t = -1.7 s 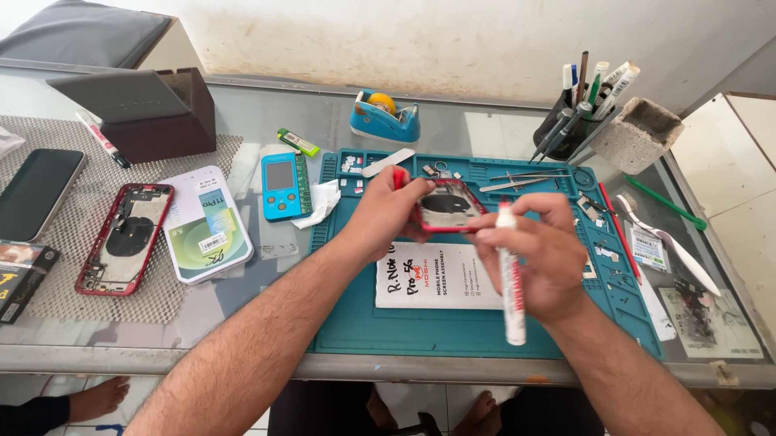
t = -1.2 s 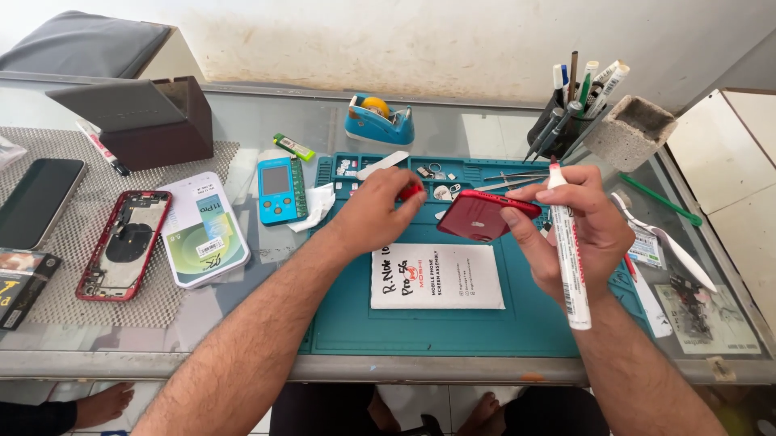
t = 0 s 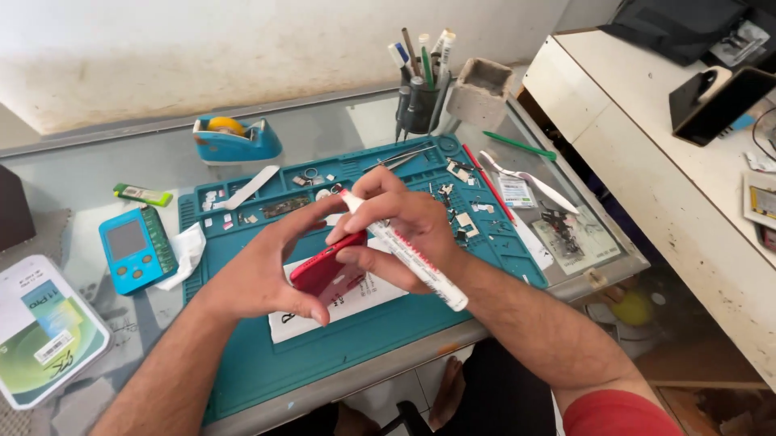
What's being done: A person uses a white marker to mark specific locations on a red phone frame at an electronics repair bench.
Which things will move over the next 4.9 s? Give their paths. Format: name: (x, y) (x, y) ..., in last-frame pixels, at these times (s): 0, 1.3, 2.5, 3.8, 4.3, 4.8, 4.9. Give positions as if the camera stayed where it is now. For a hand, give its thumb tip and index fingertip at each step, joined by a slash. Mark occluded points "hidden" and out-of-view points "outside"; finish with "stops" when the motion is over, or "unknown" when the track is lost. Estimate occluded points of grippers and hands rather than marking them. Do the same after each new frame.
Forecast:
red phone frame: (327, 269) (419, 223) (400, 180) stops
white marker with red tip: (403, 248) (481, 251) (521, 274) (494, 275) (491, 275) stops
left hand: (329, 333)/(343, 201) (415, 224)/(428, 214) (402, 205)/(409, 198) stops
right hand: (337, 256)/(350, 233) (430, 224)/(438, 218) (466, 234)/(483, 220) (439, 242)/(455, 227) (437, 242)/(451, 227) (443, 234)/(456, 220) (436, 238)/(448, 224)

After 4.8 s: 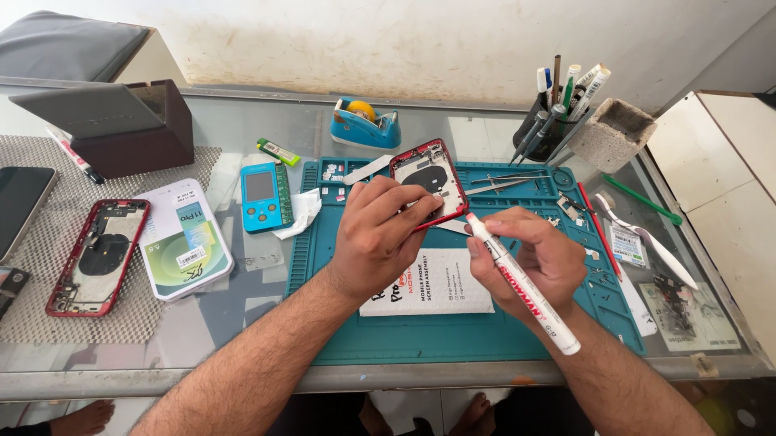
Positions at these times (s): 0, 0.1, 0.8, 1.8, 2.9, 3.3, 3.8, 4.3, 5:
red phone frame: (428, 185) (428, 186) (425, 187) (427, 200) stops
white marker with red tip: (521, 283) (517, 286) (521, 282) (519, 288) (511, 285) (509, 290) (500, 292) (499, 291) (517, 292)
right hand: (473, 242)/(488, 229) (465, 246)/(480, 233) (473, 240)/(488, 226) (466, 249)/(482, 232) (459, 248)/(473, 232) (457, 252)/(472, 238) (449, 260)/(462, 242) (447, 259)/(459, 239) (466, 250)/(482, 238)

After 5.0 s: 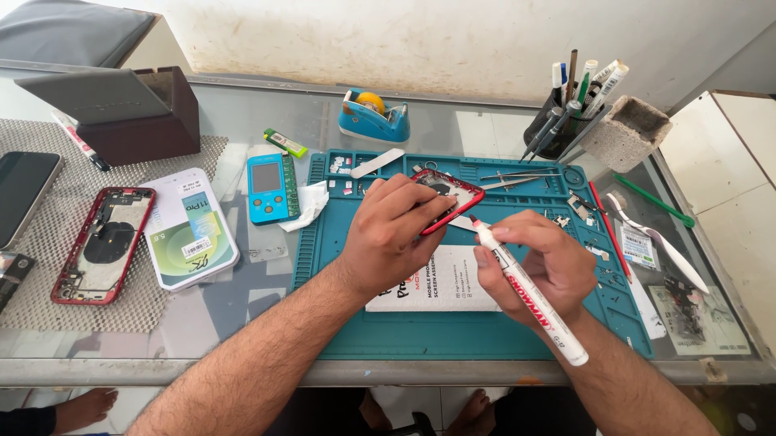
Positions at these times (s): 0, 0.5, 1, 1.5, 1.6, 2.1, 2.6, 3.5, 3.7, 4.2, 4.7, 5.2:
red phone frame: (443, 200) (449, 211) (450, 210) (449, 209) (450, 210) (450, 210) (448, 209) (443, 197) (428, 184) (452, 220) (451, 217) (449, 198)
white marker with red tip: (529, 292) (517, 292) (515, 292) (518, 289) (518, 289) (517, 289) (518, 288) (551, 268) (559, 263) (560, 261) (560, 265) (556, 278)
left hand: (444, 209)/(454, 202) (455, 217)/(463, 210) (454, 216)/(462, 209) (454, 216)/(460, 209) (454, 217)/(460, 209) (453, 216)/(460, 208) (452, 216)/(458, 207) (444, 200)/(452, 185) (438, 189)/(436, 178) (457, 232)/(459, 203) (434, 235)/(449, 215) (446, 209)/(447, 216)
right hand: (477, 247)/(495, 236) (466, 254)/(482, 239) (463, 254)/(479, 239) (467, 247)/(484, 235) (469, 248)/(484, 234) (466, 249)/(484, 234) (466, 247)/(483, 232) (501, 228)/(518, 209) (512, 221)/(531, 205) (510, 222)/(530, 206) (508, 225)/(528, 207) (495, 238)/(509, 226)

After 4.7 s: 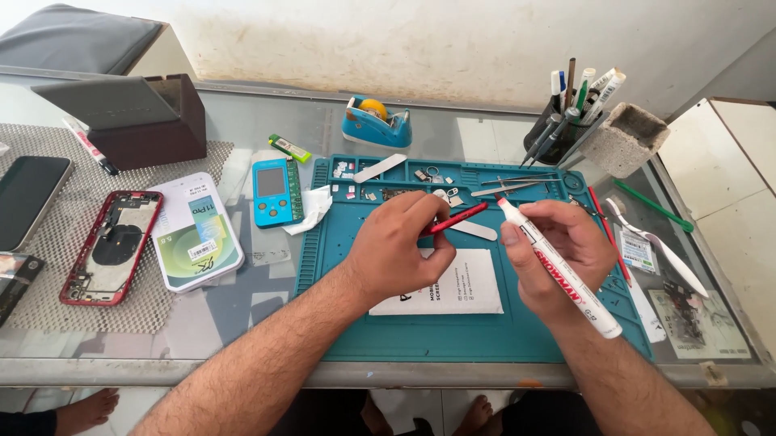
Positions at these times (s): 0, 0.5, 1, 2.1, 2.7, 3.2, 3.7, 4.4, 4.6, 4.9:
red phone frame: (452, 220) (450, 201) (447, 198) (446, 198) (445, 197) (445, 197) (443, 196) stops
white marker with red tip: (559, 268) (555, 279) (544, 278) (539, 280) (537, 279) (539, 278) (534, 282) (523, 286) (519, 287) (524, 284)
left hand: (436, 238)/(450, 219) (448, 213)/(448, 219) stops
right hand: (508, 228)/(527, 211) (495, 240)/(509, 229) (488, 244)/(500, 230) (484, 244)/(495, 227) (482, 244)/(496, 226) (485, 242)/(497, 224) (481, 247)/(493, 229) (469, 251)/(482, 236) (465, 253)/(478, 240) (474, 248)/(487, 231)

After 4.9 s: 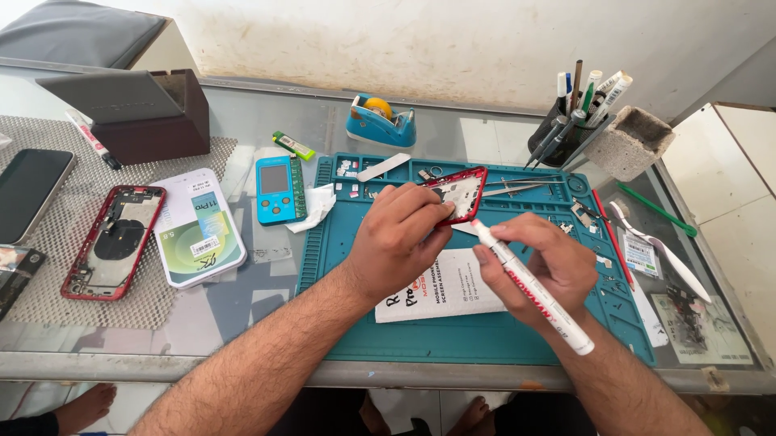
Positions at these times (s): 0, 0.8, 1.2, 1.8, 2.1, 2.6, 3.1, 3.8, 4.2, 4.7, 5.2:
red phone frame: (444, 196) (436, 196) (434, 196) (432, 197) (434, 196) (450, 196) (468, 210) (473, 220) (465, 219) (464, 222) (449, 202)
white marker with red tip: (531, 286) (525, 288) (523, 288) (522, 288) (534, 283) (579, 254) (528, 232) (526, 230) (529, 238) (522, 242) (547, 243)
left hand: (451, 212)/(452, 212) (448, 218)/(450, 210) (448, 218)/(451, 209) (448, 218)/(449, 210) (448, 216)/(449, 210) (450, 210)/(450, 207) (466, 225)/(465, 219) (461, 230)/(465, 222) (459, 233)/(461, 225) (461, 245)/(460, 240) (456, 216)/(451, 204)
right hand: (481, 249)/(494, 232) (472, 248)/(487, 235) (469, 246)/(485, 235) (473, 240)/(488, 233) (484, 242)/(498, 230) (557, 227)/(548, 192) (453, 238)/(518, 201) (453, 236)/(522, 201) (459, 233)/(523, 211) (458, 238)/(509, 217) (493, 219)/(534, 209)

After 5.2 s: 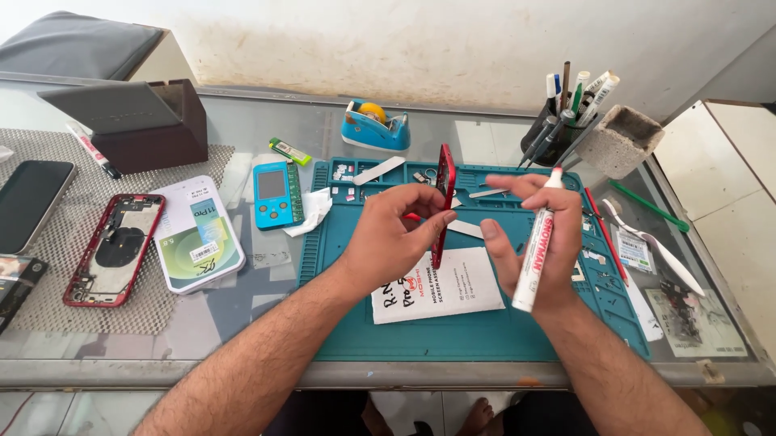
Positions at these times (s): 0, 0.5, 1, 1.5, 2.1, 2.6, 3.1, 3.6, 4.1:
white marker with red tip: (537, 240) (574, 216) (542, 218) (535, 216) (537, 213) (538, 216) (537, 219) stops
left hand: (450, 217)/(445, 205) (446, 213)/(443, 193) (444, 210)/(442, 189) (445, 218)/(447, 192) stops
right hand: (485, 218)/(524, 208) (552, 181)/(534, 174) (496, 207)/(497, 188) (488, 206)/(495, 189) (491, 204)/(497, 186) (490, 206)/(495, 188) (485, 208)/(489, 194) stops

